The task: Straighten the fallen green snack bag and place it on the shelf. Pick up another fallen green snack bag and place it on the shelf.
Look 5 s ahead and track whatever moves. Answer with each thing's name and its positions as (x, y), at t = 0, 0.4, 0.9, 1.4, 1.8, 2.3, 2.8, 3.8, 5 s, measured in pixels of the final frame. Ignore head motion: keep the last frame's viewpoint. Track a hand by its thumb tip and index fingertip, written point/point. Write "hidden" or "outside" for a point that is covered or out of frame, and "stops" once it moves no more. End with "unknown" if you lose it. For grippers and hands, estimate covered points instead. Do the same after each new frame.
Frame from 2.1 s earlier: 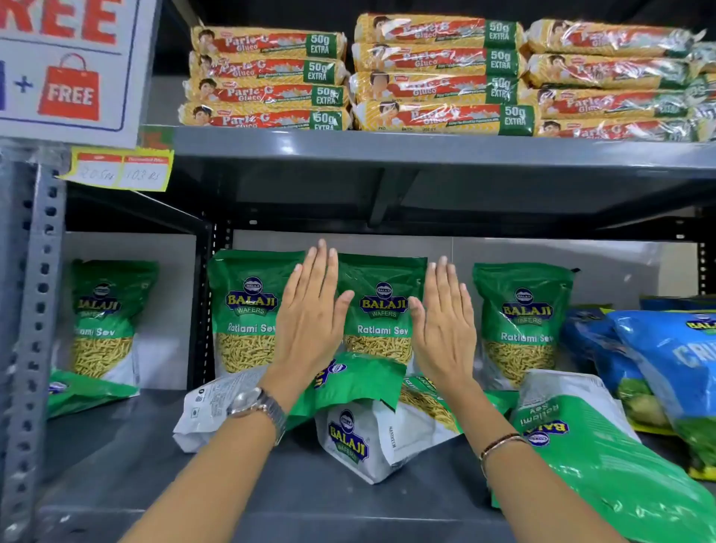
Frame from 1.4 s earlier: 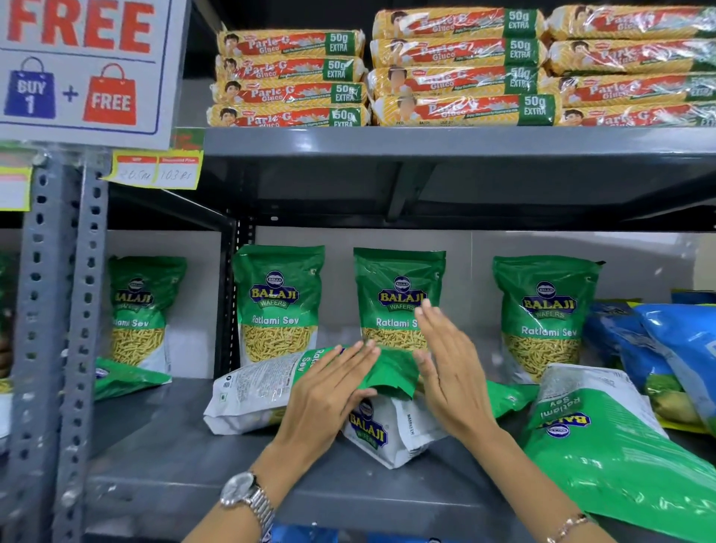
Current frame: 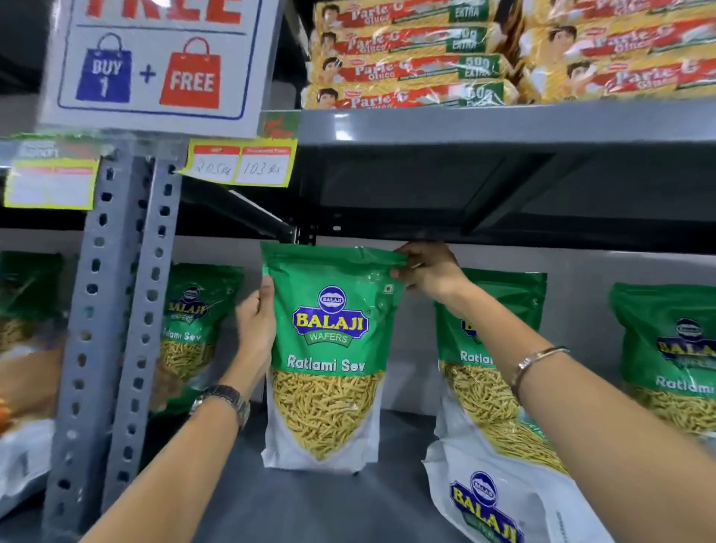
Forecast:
green Balaji Ratlami Sev snack bag: (329, 356) (331, 358) (332, 356) (327, 366) (323, 374) (327, 379) stops
green Balaji Ratlami Sev snack bag: (526, 470) (526, 470) (526, 470) (526, 470) (526, 470) (526, 470) (555, 488) (527, 391) (523, 388)
left hand: (267, 277)/(278, 301) (274, 295)/(279, 331) (295, 335)/(287, 337) (301, 373)/(302, 364) (289, 377)/(289, 365) (501, 398)/(467, 387) (525, 448)/(475, 455) (529, 454)/(447, 402) (491, 379)/(463, 380)
right hand: (390, 274)/(392, 255) (390, 273)/(393, 284) (341, 386)/(365, 362) (329, 396)/(361, 369) (329, 411)/(370, 383) (545, 449)/(606, 439) (556, 465)/(611, 478) (573, 436)/(610, 366) (552, 455)/(560, 431)

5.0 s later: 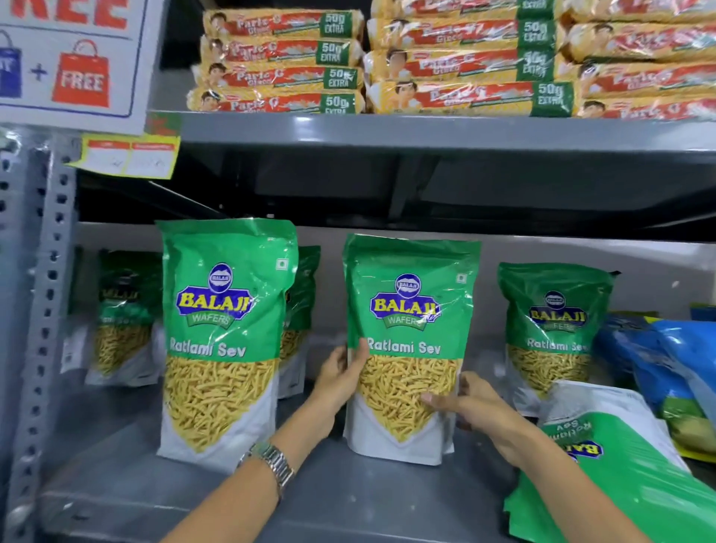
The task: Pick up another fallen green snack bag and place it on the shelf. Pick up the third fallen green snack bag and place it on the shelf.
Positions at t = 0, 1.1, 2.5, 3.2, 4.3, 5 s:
green Balaji Ratlami Sev snack bag: (610, 468) (610, 468) (610, 468) (610, 468) (599, 360) (592, 362)
left hand: (372, 341)/(362, 346) (381, 398)/(368, 363) (169, 374)/(129, 352) (515, 468)/(514, 425) (610, 368)/(563, 344) (599, 380)/(557, 357)
right hand: (418, 399)/(435, 383) (431, 422)/(445, 406) (268, 408)/(306, 355) outside (671, 261)/(667, 262) (625, 359)/(620, 349)

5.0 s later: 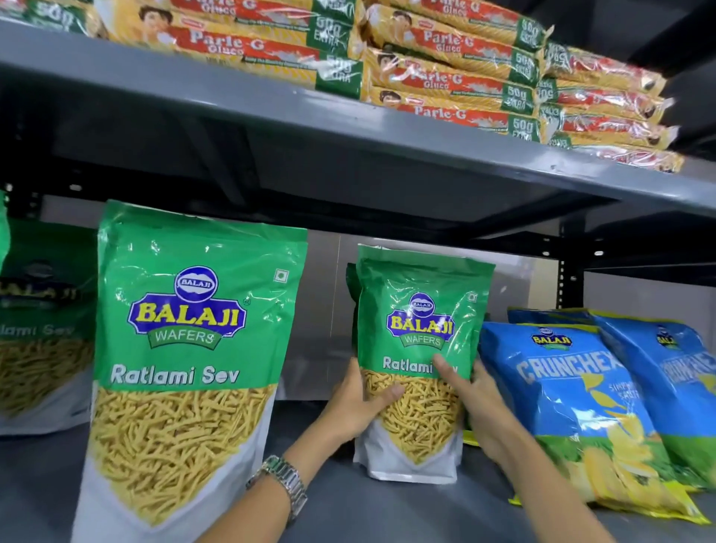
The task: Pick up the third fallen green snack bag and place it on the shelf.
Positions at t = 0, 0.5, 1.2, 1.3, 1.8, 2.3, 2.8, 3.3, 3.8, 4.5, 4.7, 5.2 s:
green Balaji Ratlami Sev snack bag: (3, 230) (3, 230) (3, 230) (3, 230) (3, 230) (3, 230) (3, 230) (3, 230) (3, 230) outside outside outside
green Balaji Ratlami Sev snack bag: (190, 372) (190, 372) (190, 372) (190, 372) (190, 372) (190, 372) (194, 375) (232, 378) (227, 376) (206, 382) stops
green Balaji Ratlami Sev snack bag: (417, 364) (422, 368) (431, 368) (431, 368) (452, 373) stops
left hand: (409, 384)/(382, 361) (419, 425)/(382, 379) (414, 496)/(340, 406) (406, 489)/(349, 410) (437, 488)/(387, 420) (370, 492)/(312, 393) (136, 499)/(133, 428) (166, 524)/(159, 428) (152, 533)/(142, 418) outside outside outside
right hand: (431, 362)/(439, 350) (434, 397)/(431, 384) (461, 471)/(468, 420) (439, 506)/(452, 428) (471, 514)/(475, 431) (447, 485)/(509, 418) (148, 506)/(232, 422) (204, 524)/(261, 438) (212, 494)/(295, 421) outside outside outside

